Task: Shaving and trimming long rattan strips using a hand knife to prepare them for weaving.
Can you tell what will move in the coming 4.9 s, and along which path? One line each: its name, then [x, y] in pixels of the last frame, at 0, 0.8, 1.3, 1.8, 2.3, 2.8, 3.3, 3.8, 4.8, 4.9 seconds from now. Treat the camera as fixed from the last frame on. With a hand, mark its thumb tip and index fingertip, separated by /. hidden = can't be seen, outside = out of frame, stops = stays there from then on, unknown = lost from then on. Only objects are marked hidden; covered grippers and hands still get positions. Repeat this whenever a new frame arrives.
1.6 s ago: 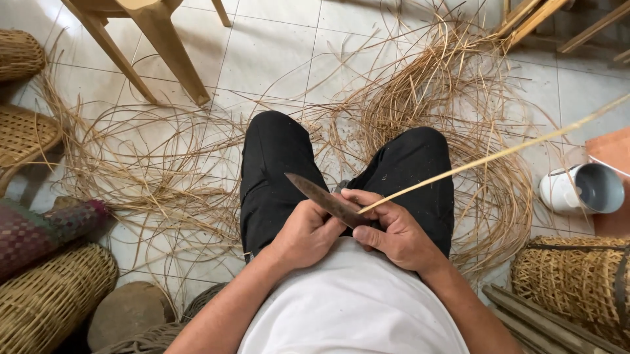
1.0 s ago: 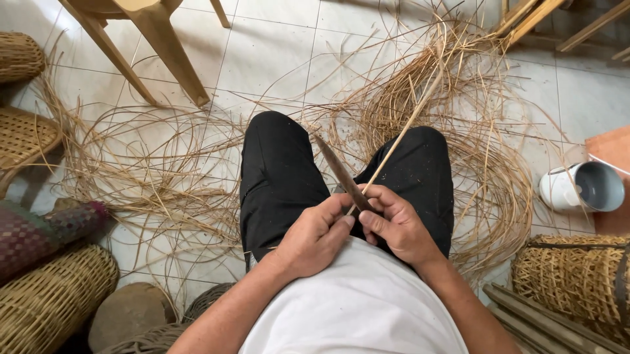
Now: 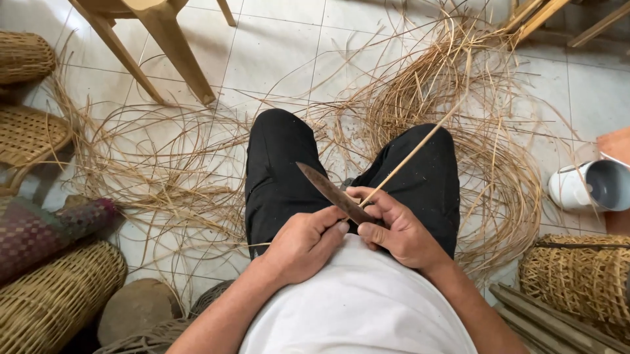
black-handled knife: [352, 208] [347, 215] [353, 213] [406, 239] [364, 201] stops
long rattan strip: [379, 188] [376, 206] [376, 201] [327, 183] [360, 217] [362, 231] [358, 232] [356, 239] [342, 242] [338, 240]
left hand: [338, 231]/[350, 223] [353, 224]/[367, 233] [355, 223]/[368, 231] [313, 206]/[321, 197] [350, 229]/[358, 228] [354, 240]/[364, 234] [351, 242]/[357, 236] [351, 249]/[360, 243] [335, 255]/[331, 256] [331, 250]/[329, 256]
right hand: [359, 231]/[348, 195] [357, 237]/[349, 186] [362, 236]/[356, 186] [418, 250]/[415, 226] [407, 231]/[408, 211] [379, 223]/[374, 205] [378, 242]/[348, 214] [374, 243]/[347, 227] [389, 233]/[387, 231] [393, 224]/[390, 227]

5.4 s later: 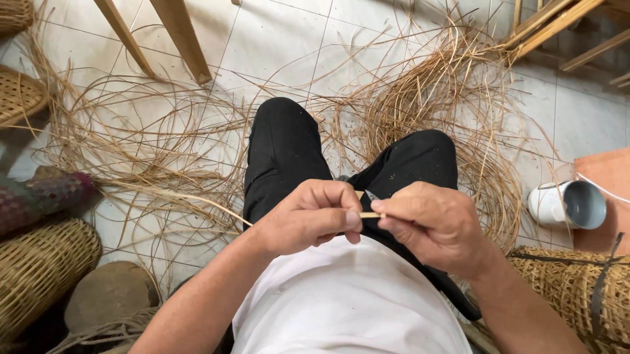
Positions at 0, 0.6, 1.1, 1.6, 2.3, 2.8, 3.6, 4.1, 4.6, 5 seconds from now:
black-handled knife: [433, 275] [433, 275] [433, 275] [433, 275] [433, 275] [433, 275] [394, 218] [384, 226] [387, 216] [383, 222]
long rattan strip: [366, 214] [337, 192] [337, 208] [320, 217] [355, 215] [363, 201] [384, 190] [378, 202] [383, 204] [383, 212]
left hand: [353, 218]/[355, 226] [323, 194]/[325, 201] [328, 209]/[334, 212] [305, 215]/[312, 215] [343, 227]/[353, 225] [347, 208]/[357, 202] [368, 205]/[378, 203] [363, 221]/[371, 220] [363, 228]/[368, 228] [362, 234]/[380, 227]
right hand: [381, 221]/[374, 210] [424, 165]/[413, 174] [398, 197]/[398, 167] [418, 274]/[404, 268] [459, 206]/[473, 174] [426, 279]/[425, 238] [395, 236]/[386, 199] [379, 241]/[387, 194] [377, 234]/[386, 188] [372, 237]/[381, 190]

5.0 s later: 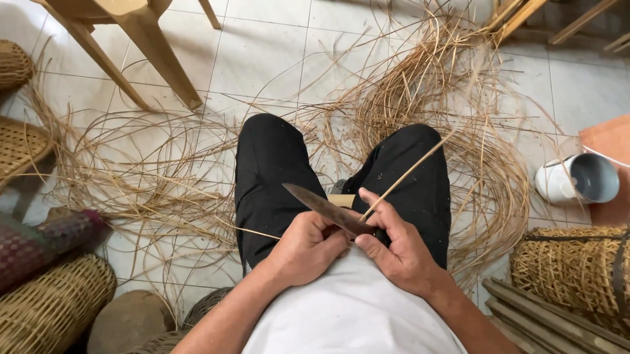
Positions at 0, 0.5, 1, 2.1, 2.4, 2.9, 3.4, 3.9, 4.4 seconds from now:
black-handled knife: [354, 226] [356, 220] [367, 219] [421, 207] [413, 232] [395, 250] stops
long rattan strip: [368, 213] [367, 209] [366, 206] [314, 225] [312, 209] [349, 224] [359, 201] [374, 204] [372, 173]
left hand: [349, 238]/[366, 229] [356, 237]/[366, 218] [353, 229]/[360, 223] [304, 243]/[318, 229] [301, 225]/[314, 209] [329, 231]/[345, 214] [322, 217]/[332, 201] [315, 212]/[311, 211] [307, 210]/[311, 215]
right hand: [359, 239]/[364, 192] [359, 239]/[362, 193] [362, 234]/[355, 197] [419, 204]/[404, 186] [419, 247]/[421, 213] [399, 234]/[405, 203] [418, 205]/[404, 184] [427, 221]/[423, 186] [431, 233]/[438, 205]

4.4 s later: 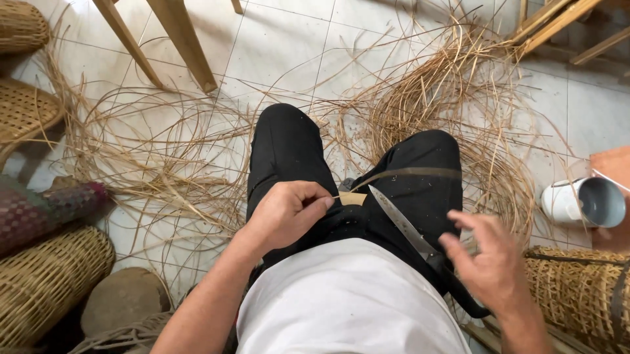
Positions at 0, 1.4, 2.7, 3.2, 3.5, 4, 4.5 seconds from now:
black-handled knife: [426, 250] [432, 196] [401, 202] [382, 212] [391, 207] stops
long rattan strip: [394, 173] [438, 177] [444, 167] [412, 184] [420, 189] [416, 200] [405, 197]
left hand: [325, 204]/[328, 209] [370, 227]/[383, 229] [385, 212]/[382, 214] [374, 208]/[383, 225] [370, 214]/[381, 229] [388, 225]/[393, 236] [378, 225]/[386, 226]
right hand: [443, 240]/[452, 212] [418, 221]/[409, 182] [384, 219]/[384, 180] [375, 231]/[370, 188] [380, 234]/[377, 187] [379, 238]/[378, 189] [376, 236]/[373, 190]

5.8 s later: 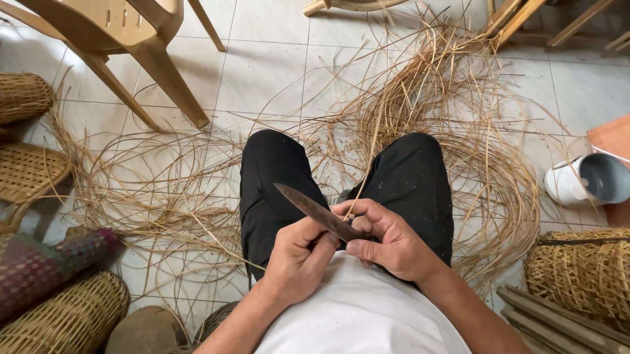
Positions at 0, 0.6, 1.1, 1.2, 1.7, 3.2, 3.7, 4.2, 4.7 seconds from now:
black-handled knife: [343, 230] [341, 240] [366, 219] [359, 235] [413, 212] [341, 222] [339, 227] stops
long rattan strip: [354, 202] [347, 212] [353, 226] [358, 214] [339, 243] [347, 212] [345, 217] [344, 224] [341, 222]
left hand: [335, 237]/[346, 234] [328, 248]/[341, 236] [342, 247]/[353, 239] [337, 245]/[348, 238] [337, 262]/[340, 243] [332, 246]/[346, 218] [337, 244]/[353, 235] [339, 243]/[342, 242] [330, 245]/[343, 235]
right hand: [351, 249]/[335, 210] [354, 259]/[334, 216] [367, 246]/[347, 205] [368, 249]/[345, 213] [413, 196]/[399, 159] [349, 242]/[335, 211] [346, 247]/[330, 206] stops

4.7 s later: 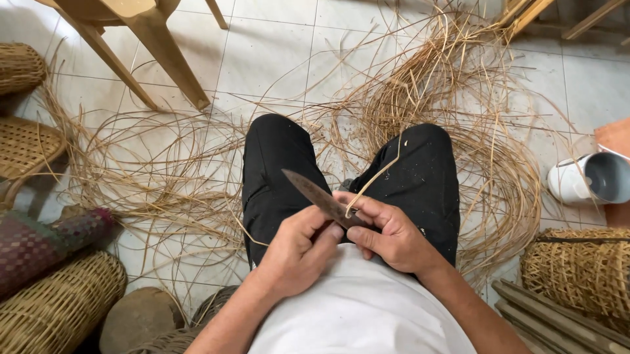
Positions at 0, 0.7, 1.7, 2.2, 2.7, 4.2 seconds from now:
black-handled knife: [341, 215] [347, 213] [379, 206] [384, 208] [415, 252] [415, 252]
long rattan strip: [348, 212] [351, 214] [360, 217] [366, 239] [367, 243] [362, 204]
left hand: [336, 236]/[350, 226] [346, 225]/[343, 223] [354, 229]/[367, 212] [353, 247]/[371, 238] [350, 247]/[368, 241] [336, 222]/[340, 220]
right hand: [351, 237]/[336, 197] [356, 235]/[343, 215] [360, 222]/[378, 212] [369, 237]/[397, 248] [394, 244]/[400, 266] [392, 201]/[381, 204]

